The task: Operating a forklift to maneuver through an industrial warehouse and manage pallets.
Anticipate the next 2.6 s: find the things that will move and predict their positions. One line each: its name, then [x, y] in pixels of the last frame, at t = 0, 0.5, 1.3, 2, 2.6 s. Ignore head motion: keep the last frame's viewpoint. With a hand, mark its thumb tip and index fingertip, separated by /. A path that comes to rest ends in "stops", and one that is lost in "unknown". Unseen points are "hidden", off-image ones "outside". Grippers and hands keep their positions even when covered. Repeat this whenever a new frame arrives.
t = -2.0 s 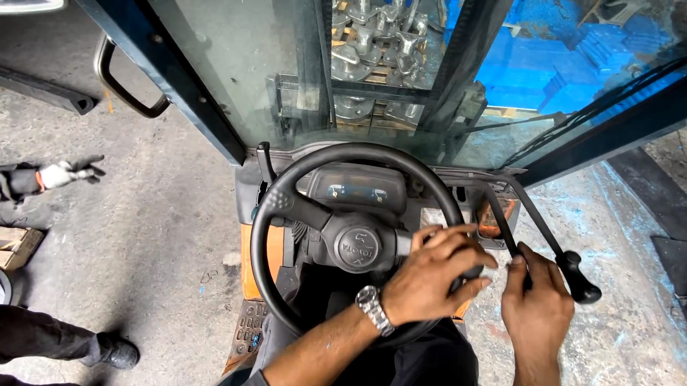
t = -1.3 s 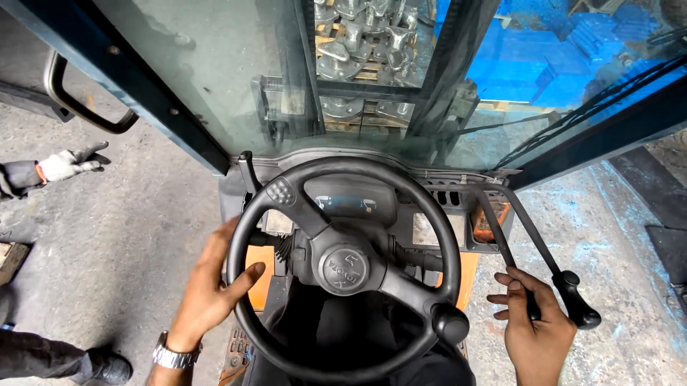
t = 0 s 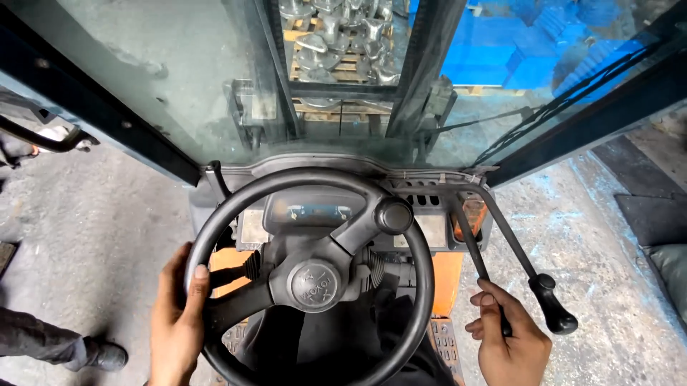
black steering wheel: [313, 284] [311, 283] [317, 287] [315, 297] [317, 304]
black hydraulic lift lever: [482, 271] [484, 266] [483, 299] [485, 289] [488, 287]
left hand: [201, 270]/[191, 249] [369, 271]/[345, 217] [271, 376]/[269, 378] [218, 295]/[208, 285] outside
right hand: [490, 295]/[485, 277] [491, 295]/[489, 280] [493, 337]/[490, 323] [494, 325]/[491, 308] [497, 318]/[493, 302]

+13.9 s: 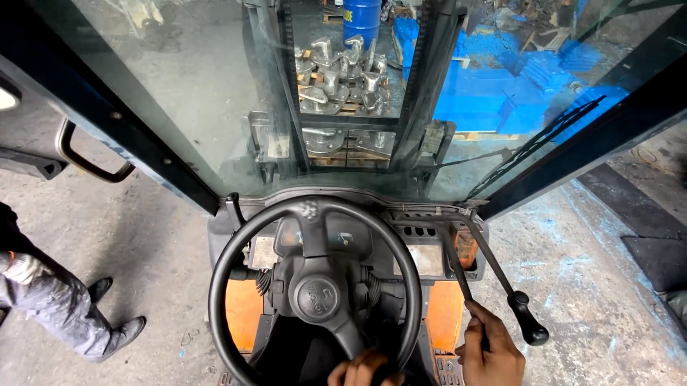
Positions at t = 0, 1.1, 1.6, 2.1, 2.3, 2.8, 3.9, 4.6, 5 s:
black steering wheel: [316, 297] [310, 310] [306, 312] [304, 313] [302, 310] [300, 310] [302, 309] stops
black hydraulic lift lever: [464, 287] [464, 316] [463, 319] [462, 318] [462, 312] [463, 265] [459, 312] [465, 300] [476, 309]
black hydraulic tilt lever: [508, 287] [508, 287] [508, 287] [508, 287] [508, 287] [508, 287] [508, 287] [508, 287] [501, 309]
left hand: [414, 378]/[403, 370] outside [226, 353]/[185, 336] [228, 349]/[183, 315] [227, 348]/[183, 316] [225, 349]/[182, 316] [228, 347]/[183, 312] [229, 344]/[183, 307] [231, 339]/[189, 290]
right hand: [476, 323]/[471, 305] [474, 359]/[471, 338] [475, 367]/[472, 347] [476, 363]/[473, 350] [475, 351]/[472, 333] [477, 293]/[472, 278] [477, 358]/[472, 343] [477, 335]/[478, 317] [521, 336]/[521, 329]

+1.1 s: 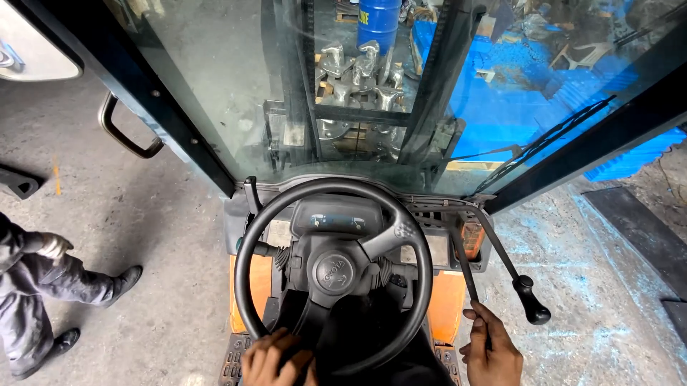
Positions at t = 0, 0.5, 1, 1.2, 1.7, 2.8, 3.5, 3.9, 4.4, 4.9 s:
black hydraulic lift lever: [471, 289] [469, 294] [465, 302] [469, 289] [473, 241] [465, 290] [473, 274] [482, 282] stops
black hydraulic tilt lever: [512, 270] [512, 270] [512, 270] [512, 270] [512, 270] [512, 270] [512, 270] [504, 286] [502, 292] [502, 294]
left hand: [312, 359]/[307, 353] [262, 304]/[229, 285] [262, 303]/[224, 270] [261, 303]/[225, 271] [259, 303]/[224, 271] [262, 301]/[224, 267] [263, 299]/[225, 263] [265, 293]/[232, 247] stops
right hand: [480, 323]/[477, 307] [480, 333]/[477, 317] [478, 340]/[476, 330] [481, 319]/[477, 306] [486, 263]/[480, 251] [481, 328]/[477, 315] [484, 301]/[485, 287] [523, 308]/[522, 305] [525, 326]/[525, 322] [526, 323]/[525, 321]

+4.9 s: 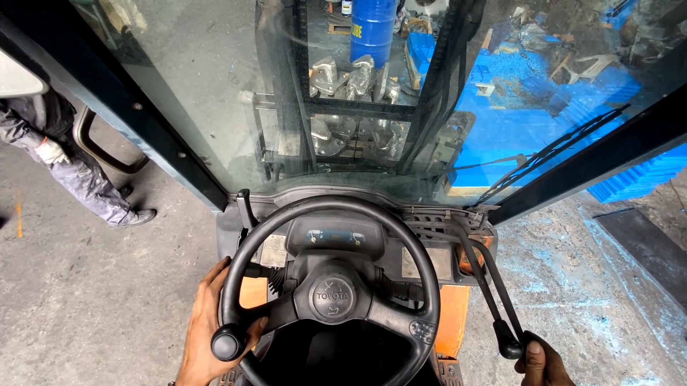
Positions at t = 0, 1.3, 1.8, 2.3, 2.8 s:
left hand: [264, 320]/[230, 265] [263, 314]/[241, 284] [260, 312]/[233, 293] stops

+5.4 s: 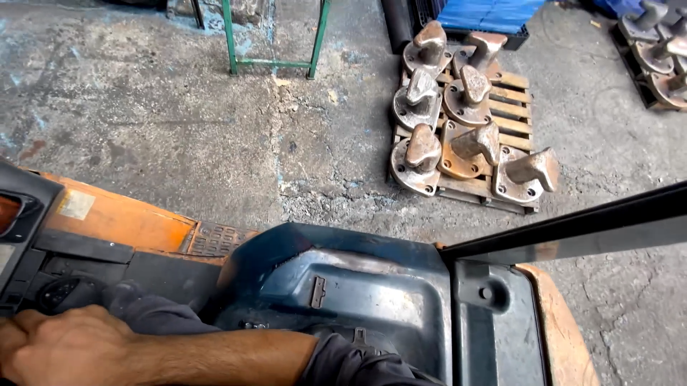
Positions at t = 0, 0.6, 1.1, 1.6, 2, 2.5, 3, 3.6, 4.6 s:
black hydraulic lift lever: outside outside [22, 244] [35, 242] [55, 240] [41, 235] [56, 230] [35, 232] outside
right hand: [24, 369]/[9, 331] [7, 325]/outside [35, 293]/[19, 273] [2, 305]/outside [35, 301]/[26, 277] [16, 304]/[5, 282] [28, 291]/[19, 269] outside outside

